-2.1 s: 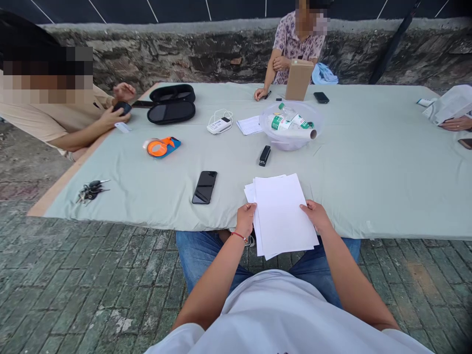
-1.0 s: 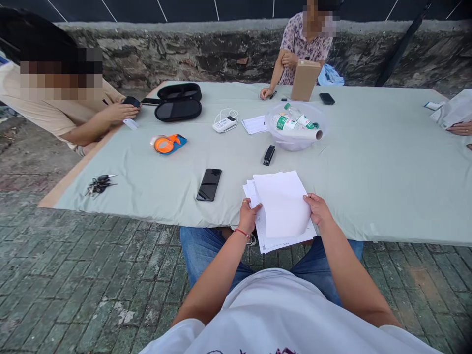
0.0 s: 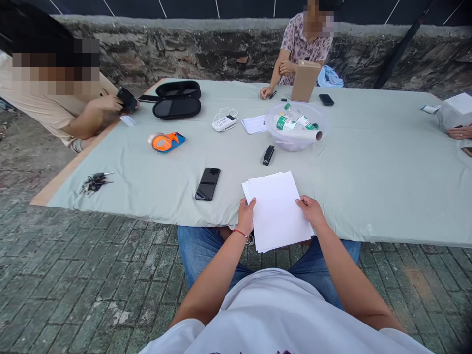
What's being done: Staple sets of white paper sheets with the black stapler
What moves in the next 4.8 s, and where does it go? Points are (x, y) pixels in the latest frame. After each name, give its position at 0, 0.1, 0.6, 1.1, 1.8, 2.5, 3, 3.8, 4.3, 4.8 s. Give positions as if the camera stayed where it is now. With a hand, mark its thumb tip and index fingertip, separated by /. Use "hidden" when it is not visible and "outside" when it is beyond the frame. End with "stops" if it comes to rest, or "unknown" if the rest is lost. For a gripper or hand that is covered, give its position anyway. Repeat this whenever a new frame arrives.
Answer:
stack of white paper sheets: (277, 209) (278, 209) (268, 207) (284, 180) (278, 206) (285, 205) (282, 207) (295, 167) (291, 168) (290, 178)
left hand: (255, 198)/(251, 198) (258, 200)/(252, 200) (261, 197)/(256, 193) (301, 201)/(299, 201) (255, 196)/(256, 192) (258, 197)/(257, 194) (256, 199)/(254, 195) (267, 168)/(263, 155) (273, 184)/(272, 177) (271, 191)/(271, 184)
right hand: (297, 201)/(295, 203) (296, 200)/(294, 200) (290, 225)/(285, 201) unknown

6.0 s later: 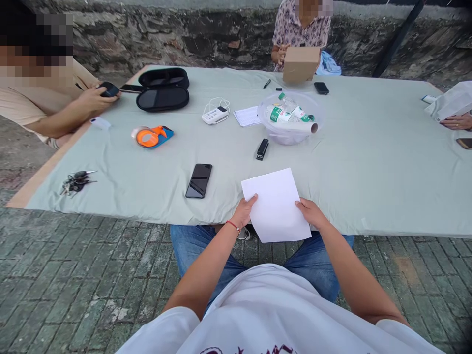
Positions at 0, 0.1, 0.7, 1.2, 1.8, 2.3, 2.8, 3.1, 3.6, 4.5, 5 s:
left hand: (258, 195)/(260, 194) (259, 194)/(261, 195) (265, 198)/(266, 201) (265, 196)/(266, 202) (266, 198)/(266, 206) (266, 199)/(265, 209) (265, 201)/(268, 204) (258, 201)/(263, 202) (255, 199)/(260, 198) stops
right hand: (297, 200)/(293, 200) (296, 202)/(292, 204) (272, 181)/(267, 177) (260, 184)/(253, 180) (264, 184)/(257, 179) (261, 184)/(258, 188) (257, 181)/(257, 187) (273, 183)/(276, 189) (300, 175)/(288, 181) (293, 182)/(287, 190) (295, 184)/(288, 185)

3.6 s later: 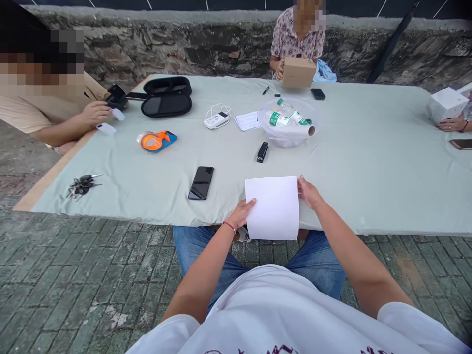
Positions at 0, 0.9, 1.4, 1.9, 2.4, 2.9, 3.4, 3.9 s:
right hand: (299, 175)/(288, 182) (293, 183)/(287, 190) (294, 184)/(288, 186) (296, 180)/(290, 184) (296, 180)/(294, 181) (294, 177)/(292, 174) (291, 179)/(286, 178) (293, 185)/(288, 188)

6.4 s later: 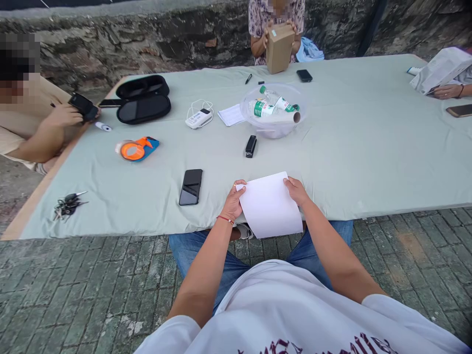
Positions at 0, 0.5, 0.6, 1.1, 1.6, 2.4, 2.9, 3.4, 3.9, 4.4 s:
left hand: (246, 188)/(244, 184) (240, 173)/(248, 179) (244, 172)/(249, 178) (251, 179)/(255, 181) (248, 178)/(252, 183) (249, 178)/(254, 183) (249, 179)/(254, 184) (249, 178)/(253, 184) (256, 192)/(262, 191) (251, 197)/(254, 198)
right hand: (284, 178)/(282, 184) (286, 176)/(284, 182) (287, 176)/(284, 182) (289, 174)/(287, 182) (287, 173)/(285, 175) (251, 167)/(246, 168) (246, 169)/(249, 174) (244, 168)/(247, 172) (252, 160)/(256, 166) (273, 170)/(275, 172)

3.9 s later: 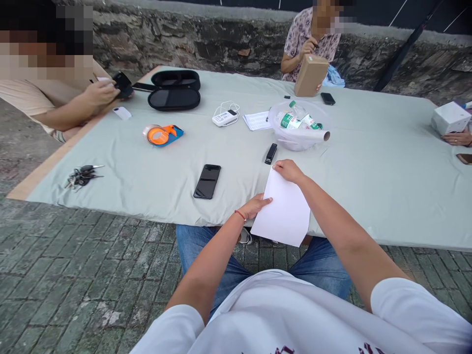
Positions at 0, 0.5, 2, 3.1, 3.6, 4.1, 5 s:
stack of white paper sheets: (282, 207) (279, 208) (280, 208) (281, 208) (289, 197) (286, 201) (287, 204)
left hand: (275, 198)/(277, 198) (267, 202)/(268, 204) (267, 203)/(268, 205) (273, 177)/(271, 183) (275, 169)/(276, 173) (271, 170)/(268, 162) (274, 171)/(269, 168)
right hand: (273, 166)/(275, 173) (293, 180)/(293, 182) (276, 172)/(271, 170) (277, 163)/(275, 168) (311, 175)/(304, 181) (307, 181)/(305, 189) (307, 180)/(307, 175)

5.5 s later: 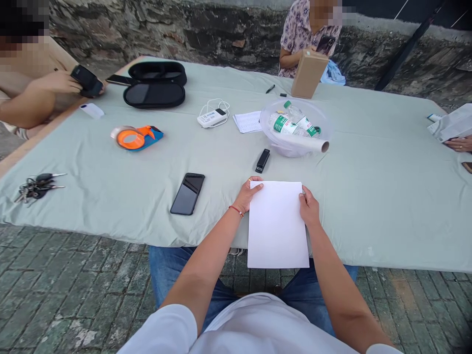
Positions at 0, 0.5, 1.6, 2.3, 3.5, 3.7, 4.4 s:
left hand: (263, 184)/(261, 179) (265, 186)/(261, 182) (260, 182)/(259, 185) (260, 182)/(262, 182) (233, 187)/(232, 182) (197, 192)/(180, 183) (205, 193)/(184, 186)
right hand: (302, 194)/(302, 186) (302, 195)/(303, 185) (304, 193)/(300, 192) (277, 179)/(271, 175) (285, 186)/(283, 192) stops

